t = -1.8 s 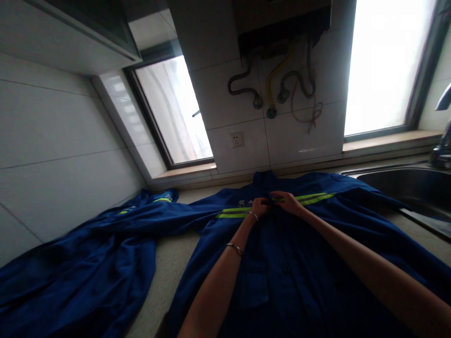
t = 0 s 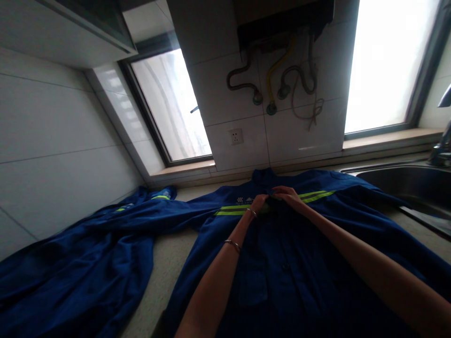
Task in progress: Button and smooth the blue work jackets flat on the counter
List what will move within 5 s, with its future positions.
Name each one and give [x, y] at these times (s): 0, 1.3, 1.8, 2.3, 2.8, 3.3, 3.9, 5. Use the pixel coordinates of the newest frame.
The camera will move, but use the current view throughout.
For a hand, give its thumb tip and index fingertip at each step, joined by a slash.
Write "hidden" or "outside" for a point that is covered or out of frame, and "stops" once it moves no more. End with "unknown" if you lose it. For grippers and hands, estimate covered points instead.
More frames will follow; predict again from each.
right hand: [278, 195]/[272, 190] [281, 202]/[280, 194] [276, 212]/[279, 198] [281, 227]/[283, 224] [284, 224]/[282, 221] [283, 220]/[278, 218] [283, 222]/[277, 221] [280, 221]/[279, 217]

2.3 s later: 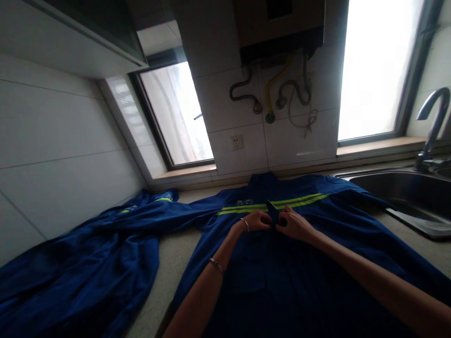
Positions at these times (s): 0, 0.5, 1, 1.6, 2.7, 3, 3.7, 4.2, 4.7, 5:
left hand: [271, 230]/[274, 226] [273, 226]/[275, 226] [274, 220]/[277, 221] [274, 227]/[276, 224] [274, 222]/[277, 221] [272, 222]/[273, 217] [273, 222]/[268, 213] [274, 223]/[268, 213] [275, 220]/[269, 214] [274, 218]/[267, 211]
right hand: [278, 227]/[280, 224] [281, 223]/[279, 221] [280, 220]/[276, 218] [280, 222]/[275, 221] [278, 221]/[276, 218] [278, 222]/[275, 219] [280, 220]/[274, 211] [282, 220]/[275, 217] stops

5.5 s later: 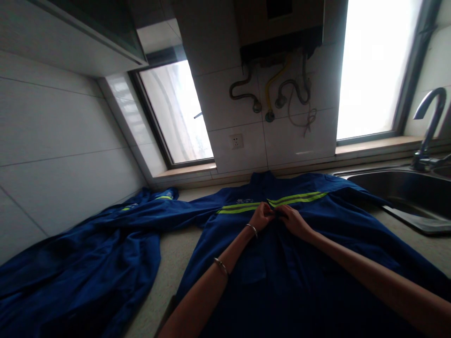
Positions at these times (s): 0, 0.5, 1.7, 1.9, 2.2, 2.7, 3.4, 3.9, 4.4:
left hand: [276, 218]/[269, 210] [271, 211]/[272, 210] [260, 222]/[258, 211] [258, 221]/[256, 210] [258, 221]/[257, 210] [252, 217]/[252, 211] [284, 263]/[286, 254] [280, 255]/[281, 255] [282, 253]/[282, 254]
right hand: [282, 217]/[274, 211] [280, 215]/[274, 213] [298, 210]/[298, 201] [298, 211]/[298, 201] [298, 210]/[296, 207] [291, 253]/[287, 249] [293, 242]/[285, 239] [290, 247]/[283, 240] [287, 250]/[280, 242]

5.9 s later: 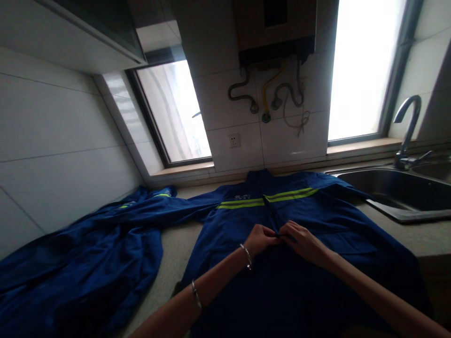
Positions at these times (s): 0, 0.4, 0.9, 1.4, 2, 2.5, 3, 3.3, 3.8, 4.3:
left hand: [284, 242]/[276, 247] [280, 239]/[280, 241] [279, 232]/[279, 237] [279, 231]/[277, 235] [279, 232]/[277, 237] [274, 239]/[268, 229] [244, 207]/[242, 197] [245, 205]/[242, 198] unknown
right hand: [284, 237]/[281, 239] [286, 237]/[281, 235] [285, 236]/[280, 235] [285, 234]/[281, 234] [284, 235]/[277, 224] [287, 234]/[280, 231] [293, 203]/[292, 194] [289, 201]/[290, 193] [289, 199]/[290, 192] [303, 190]/[302, 182]

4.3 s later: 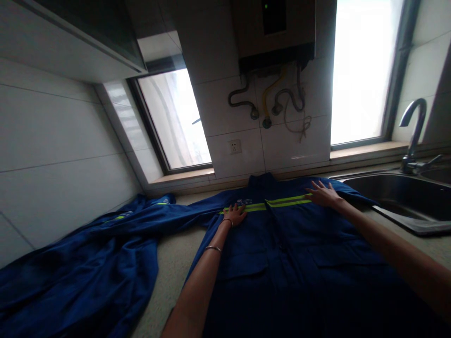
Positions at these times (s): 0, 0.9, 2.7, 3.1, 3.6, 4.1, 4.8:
blue work jacket with yellow-green stripes: [286, 247] [287, 250] [275, 236] [277, 237] [278, 239] [274, 239] [281, 242]
left hand: [247, 213]/[244, 205] [244, 214]/[243, 207] [235, 221]/[238, 214] [235, 220]/[239, 214] [235, 220]/[239, 214] [234, 218]/[231, 211] [231, 218]/[224, 213]
right hand: [309, 198]/[307, 190] [297, 212]/[297, 203] unknown

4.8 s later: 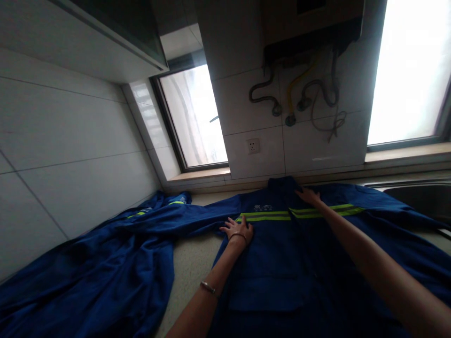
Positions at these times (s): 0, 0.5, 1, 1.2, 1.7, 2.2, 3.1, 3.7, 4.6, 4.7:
blue work jacket with yellow-green stripes: [308, 257] [316, 271] [330, 285] [333, 288] [345, 304] stops
left hand: [250, 224]/[242, 218] [255, 228]/[261, 224] [316, 268]/[312, 246] [332, 290]/[320, 253] [341, 332]/[331, 323] outside outside [349, 329]/[346, 328] outside/[340, 306] outside/[340, 307]
right hand: [298, 191]/[302, 188] [327, 264]/[315, 249] outside outside outside outside outside/[361, 318] outside/[349, 313] [357, 331]/[344, 312] [359, 335]/[346, 314]

